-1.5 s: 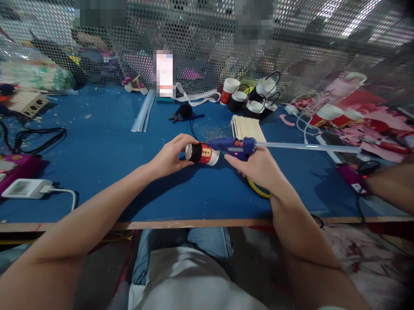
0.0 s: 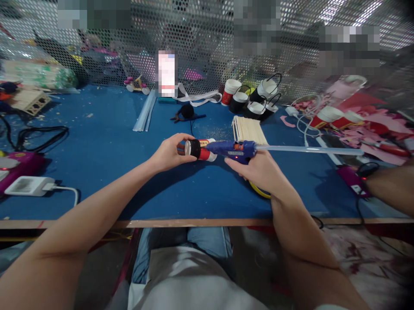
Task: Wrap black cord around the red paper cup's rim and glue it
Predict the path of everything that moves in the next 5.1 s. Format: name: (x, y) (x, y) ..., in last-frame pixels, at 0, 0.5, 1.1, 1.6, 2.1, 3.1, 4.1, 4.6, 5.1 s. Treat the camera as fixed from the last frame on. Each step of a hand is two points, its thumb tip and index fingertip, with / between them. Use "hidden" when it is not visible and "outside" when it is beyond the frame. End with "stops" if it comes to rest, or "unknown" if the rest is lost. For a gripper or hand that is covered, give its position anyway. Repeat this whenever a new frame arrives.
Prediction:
red and white paper cup: (201, 150) (204, 153) (205, 154) (205, 152) (206, 153) (213, 163) (215, 160) (217, 166) (218, 164)
blue hot glue gun: (235, 150) (237, 147) (239, 146) (240, 143) (255, 114) (252, 128) stops
black cord: (192, 129) (192, 129) (192, 129) (192, 129) (192, 129) (200, 132) (213, 130) (212, 132) (209, 134)
left hand: (196, 159)/(194, 140) (195, 162)/(200, 143) (196, 160)/(202, 146) (195, 160)/(201, 144) (196, 162)/(201, 145) (199, 168)/(210, 156) (203, 169)/(210, 148) (204, 175)/(210, 154) (204, 173)/(213, 154)
right hand: (226, 159)/(235, 165) (228, 155)/(234, 163) (227, 154)/(242, 165) (227, 154)/(243, 167) (249, 123)/(254, 132) (203, 143)/(204, 151) (217, 137)/(215, 132) (214, 139)/(213, 136) (212, 145)/(210, 142)

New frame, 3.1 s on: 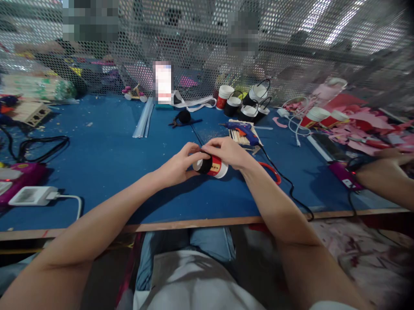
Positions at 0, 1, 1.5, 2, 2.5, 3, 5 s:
black cord: (197, 136) (210, 134) (209, 135) (206, 138) (203, 140) (202, 139) (189, 134)
left hand: (198, 171)/(209, 159) (202, 171)/(208, 151) (203, 177)/(208, 156) (204, 175)/(210, 156) (203, 173)/(210, 156) (201, 169)/(209, 155) (196, 169)/(203, 150)
right hand: (201, 147)/(202, 154) (214, 140)/(211, 136) (211, 142)/(210, 139) (209, 148)/(208, 145) (209, 149)/(206, 147) (212, 138)/(209, 133) (244, 138)/(245, 135)

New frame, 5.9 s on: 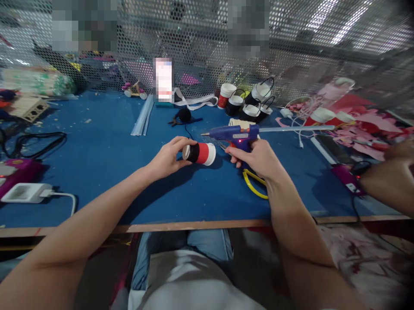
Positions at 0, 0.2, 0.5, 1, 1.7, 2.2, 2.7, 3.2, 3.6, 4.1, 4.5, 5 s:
blue hot glue gun: (237, 135) (237, 140) (231, 145) (231, 148) (229, 151) (231, 149) stops
right hand: (227, 150)/(227, 150) (225, 152)/(228, 155) (220, 155)/(229, 164) (221, 157)/(230, 165) (221, 160)/(234, 172) (222, 158)/(234, 169) stops

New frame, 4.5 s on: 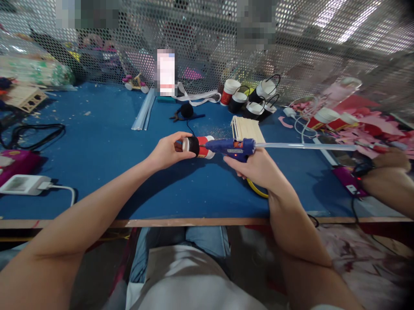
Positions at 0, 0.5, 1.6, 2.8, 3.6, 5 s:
red and white paper cup: (199, 147) (201, 149) (203, 149) (214, 164) (218, 168) (211, 165)
blue hot glue gun: (235, 148) (236, 145) (259, 116) (255, 130) stops
black cord: (190, 128) (190, 128) (190, 128) (209, 130) (210, 134) (201, 139)
left hand: (194, 156)/(192, 138) (195, 159)/(195, 137) (192, 158)/(199, 140) (201, 171)/(214, 147) (203, 177)/(211, 155) (205, 167)/(202, 154)
right hand: (223, 158)/(236, 168) (225, 155)/(236, 165) (254, 122)/(256, 132) (211, 137)/(214, 143) (213, 137)/(219, 145) (207, 146)/(216, 152)

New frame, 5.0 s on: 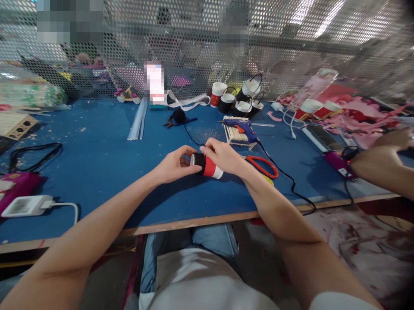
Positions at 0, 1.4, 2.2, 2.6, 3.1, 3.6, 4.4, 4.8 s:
red and white paper cup: (207, 165) (206, 164) (200, 157) (199, 156) (199, 155) (197, 155) (200, 158) (201, 158)
blue hot glue gun: (243, 127) (241, 125) (234, 128) (231, 141) (229, 145) stops
black cord: (195, 142) (187, 134) stops
left hand: (202, 168)/(197, 156) (197, 173)/(202, 154) (193, 166)/(196, 149) (192, 164)/(195, 148) (193, 164)/(194, 146) (193, 159)/(190, 146) (194, 167)/(195, 149) (194, 168)/(196, 150)
right hand: (201, 148)/(210, 153) (245, 132)/(250, 130) (223, 142)/(227, 144) (222, 152)/(229, 156) (222, 155)/(234, 163) (223, 158)/(233, 164) (224, 154)/(231, 158) (223, 154)/(233, 161)

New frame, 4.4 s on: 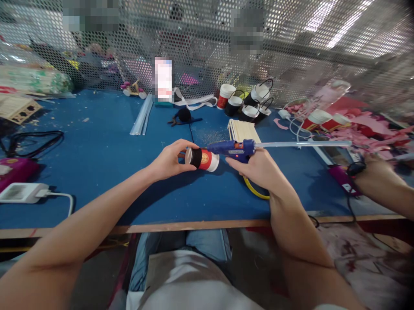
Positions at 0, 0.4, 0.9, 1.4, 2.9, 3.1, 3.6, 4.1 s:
red and white paper cup: (202, 159) (203, 160) (199, 155) (202, 159) (208, 164) (209, 165) stops
blue hot glue gun: (235, 149) (235, 149) (233, 154) (235, 148) (249, 132) stops
left hand: (195, 168)/(198, 149) (195, 169)/(199, 150) (195, 162)/(193, 146) (195, 167)/(199, 151) (196, 170)/(205, 158) (196, 171)/(208, 161) (198, 174)/(211, 165) (198, 173)/(212, 165)
right hand: (227, 158)/(235, 163) (226, 158)/(237, 166) (226, 164)/(232, 165) (227, 158)/(240, 167) (197, 143)/(201, 155) (200, 146)/(200, 150) (199, 148)/(203, 149) (198, 153)/(199, 153)

